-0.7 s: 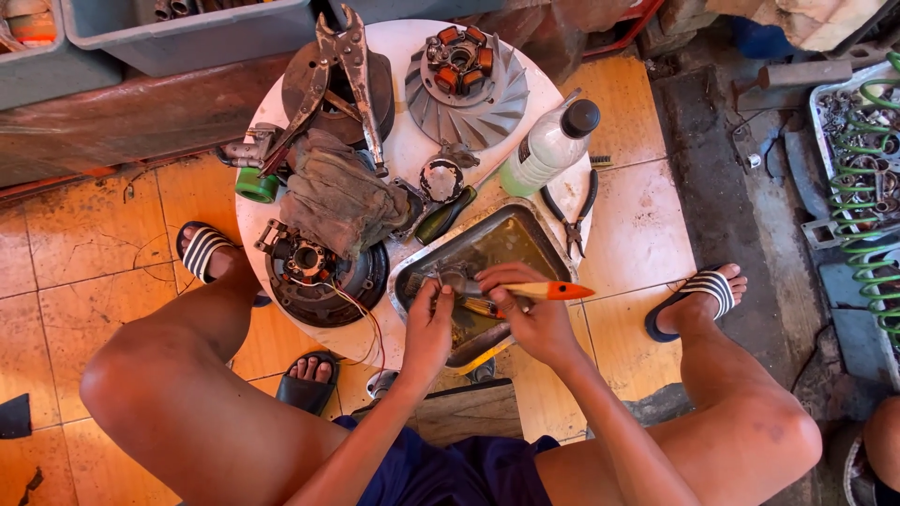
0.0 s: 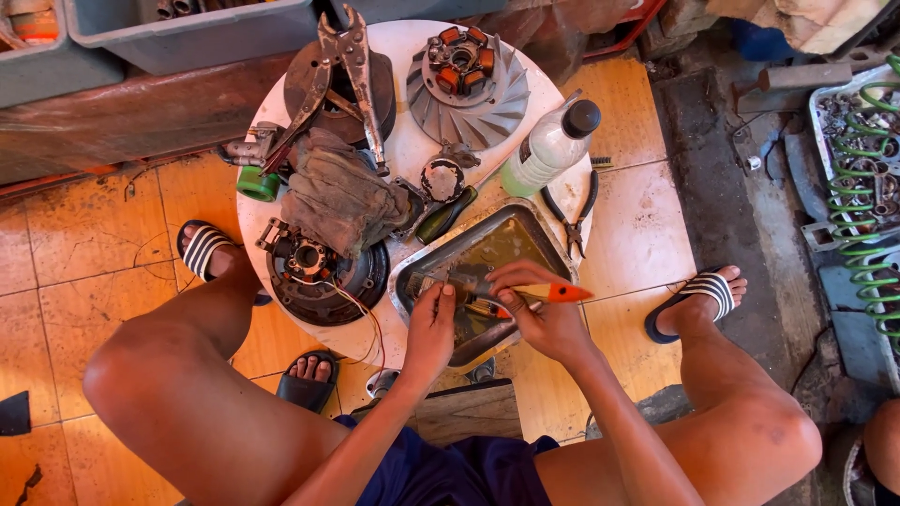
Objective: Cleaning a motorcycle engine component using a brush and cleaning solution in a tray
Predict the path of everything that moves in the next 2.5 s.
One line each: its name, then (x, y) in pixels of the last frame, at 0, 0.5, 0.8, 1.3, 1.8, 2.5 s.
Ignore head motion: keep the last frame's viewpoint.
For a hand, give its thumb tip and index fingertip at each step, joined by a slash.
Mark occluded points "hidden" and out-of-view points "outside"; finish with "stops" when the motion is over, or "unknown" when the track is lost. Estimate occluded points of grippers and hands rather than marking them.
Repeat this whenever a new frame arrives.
paintbrush with orange-tipped wooden handle: (525, 291) (548, 274) (542, 272) (547, 272) stops
small metal engine component: (451, 285) (462, 291) (466, 294) stops
left hand: (442, 287)/(463, 296) (452, 289)/(469, 296) (459, 292)/(475, 300) stops
right hand: (498, 289)/(493, 291) (515, 269)/(500, 278) (513, 268)/(503, 276) (520, 265)/(511, 273) stops

